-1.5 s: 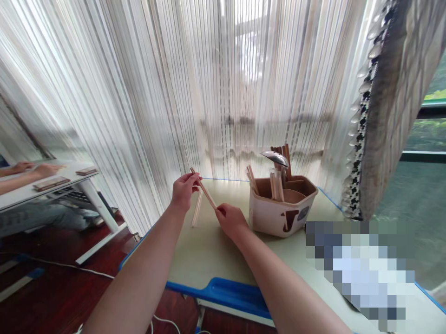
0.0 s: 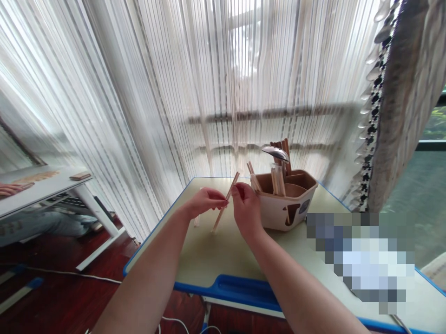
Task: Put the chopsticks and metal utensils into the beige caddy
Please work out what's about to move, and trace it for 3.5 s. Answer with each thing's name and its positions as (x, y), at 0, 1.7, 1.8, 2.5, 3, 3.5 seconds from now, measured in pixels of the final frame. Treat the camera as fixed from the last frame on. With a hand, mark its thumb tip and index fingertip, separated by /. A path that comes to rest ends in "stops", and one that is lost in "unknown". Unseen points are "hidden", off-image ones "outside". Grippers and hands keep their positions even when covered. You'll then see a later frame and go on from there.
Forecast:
pair of light wooden chopsticks: (226, 202) (258, 161) (268, 155) (258, 183) stops
right hand: (235, 187)/(232, 187) (258, 176)/(254, 154) (271, 165)/(269, 145) (263, 182)/(262, 176) (261, 190)/(259, 183) (252, 194)/(255, 177)

